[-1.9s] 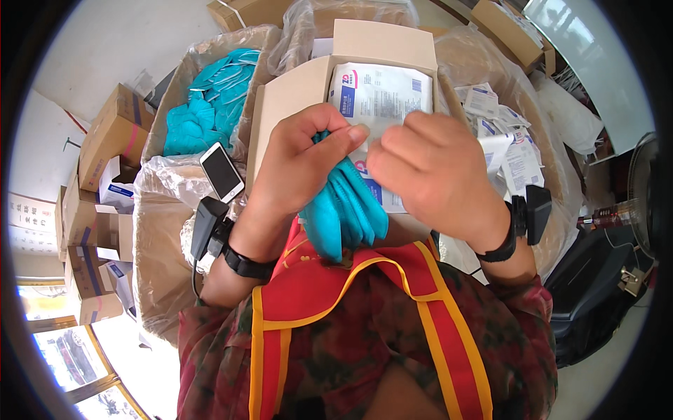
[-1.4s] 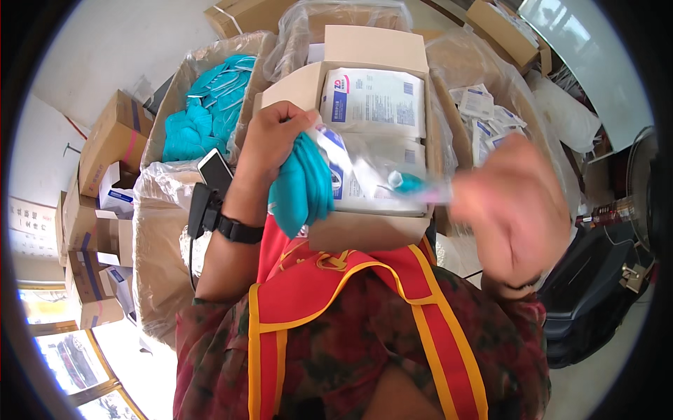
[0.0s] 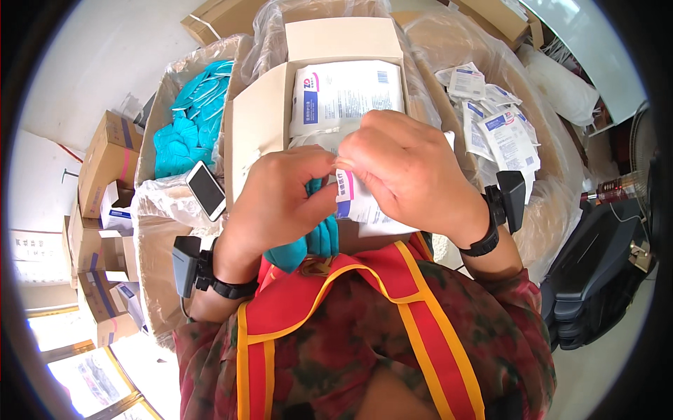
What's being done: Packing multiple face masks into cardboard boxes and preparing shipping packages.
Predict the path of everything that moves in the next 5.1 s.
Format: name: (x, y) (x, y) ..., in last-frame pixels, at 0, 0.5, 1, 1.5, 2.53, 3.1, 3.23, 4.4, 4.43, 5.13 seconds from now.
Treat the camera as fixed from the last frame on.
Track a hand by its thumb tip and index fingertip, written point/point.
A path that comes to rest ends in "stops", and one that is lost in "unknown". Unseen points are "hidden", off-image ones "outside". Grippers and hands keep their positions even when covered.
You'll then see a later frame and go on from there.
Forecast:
stack of teal face masks: (307, 236) (260, 193) (278, 194) (272, 157) (337, 239) (295, 127) (282, 102) (160, 97) (160, 98) (188, 86)
white printed mask wrapper: (370, 205) (505, 116) (494, 142) stops
single teal face mask: hidden (294, 98) (328, 101) (327, 69) hidden hidden hidden hidden hidden hidden
left hand: (330, 191)/(330, 179) (242, 128)/(243, 130) (277, 129)/(276, 126) (205, 81)/(230, 82) (283, 202)/(307, 184) (200, 196)/(215, 70) (247, 216)/(250, 62) (145, 136)/(188, 87) (146, 137)/(193, 86) (167, 126)/(192, 75)
right hand: (359, 166)/(360, 161) (527, 89)/(524, 90) (501, 74)/(497, 64) (380, 67)/(376, 58) (367, 253)/(349, 185) (343, 147)/(327, 24) (344, 106)/outside (349, 175)/(336, 176) (349, 174)/(335, 176) (327, 161)/(317, 160)

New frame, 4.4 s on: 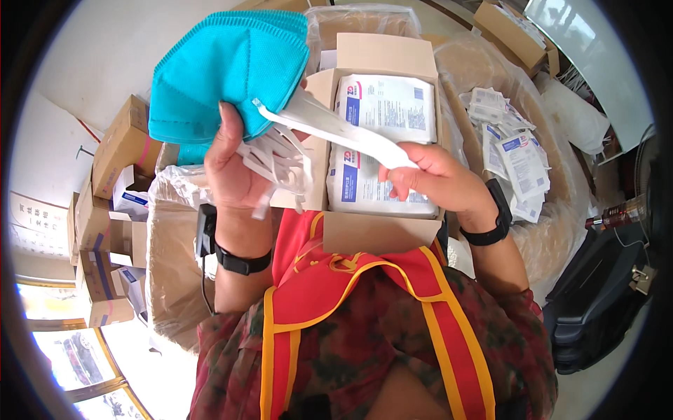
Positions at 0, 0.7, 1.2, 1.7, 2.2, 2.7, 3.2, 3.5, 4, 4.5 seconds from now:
stack of teal face masks: (229, 73) (259, 69) (249, 74) (360, 229) (378, 226) (381, 237) (385, 239) (385, 244) (387, 229) (365, 236)
left hand: (210, 105)/(258, 71) (244, 96)/(265, 60) (214, 106)/(301, 65) (332, 232)/(356, 185) (331, 219)/(348, 206) (335, 228)/(354, 210) (335, 233)/(352, 213) (335, 235)/(355, 215) (334, 229)/(357, 210) (334, 231)/(350, 193)
right hand: (392, 172)/(378, 173) (371, 159)/(361, 159) (362, 188)/(356, 200) (393, 164)/(381, 154) (388, 187)/(378, 164) (401, 209)/(386, 186) (402, 210)/(405, 194) (398, 208)/(389, 195) (403, 185)/(395, 174) (426, 218)/(435, 207)

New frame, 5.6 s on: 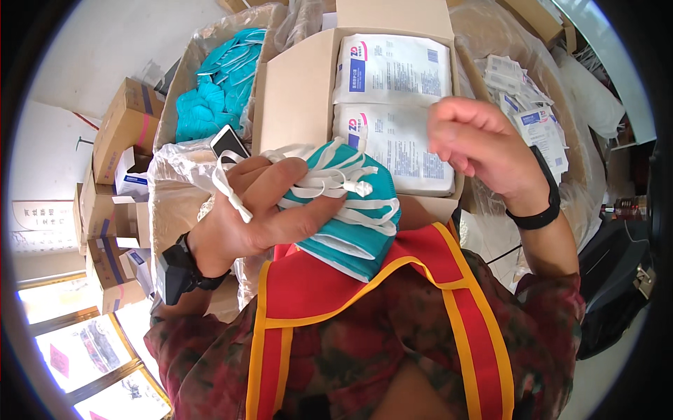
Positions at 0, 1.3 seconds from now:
stack of teal face masks: (352, 210) (375, 235)
left hand: (312, 213)/(334, 199) (329, 224)/(360, 217)
right hand: (442, 137)/(433, 142) (391, 196)/(380, 182)

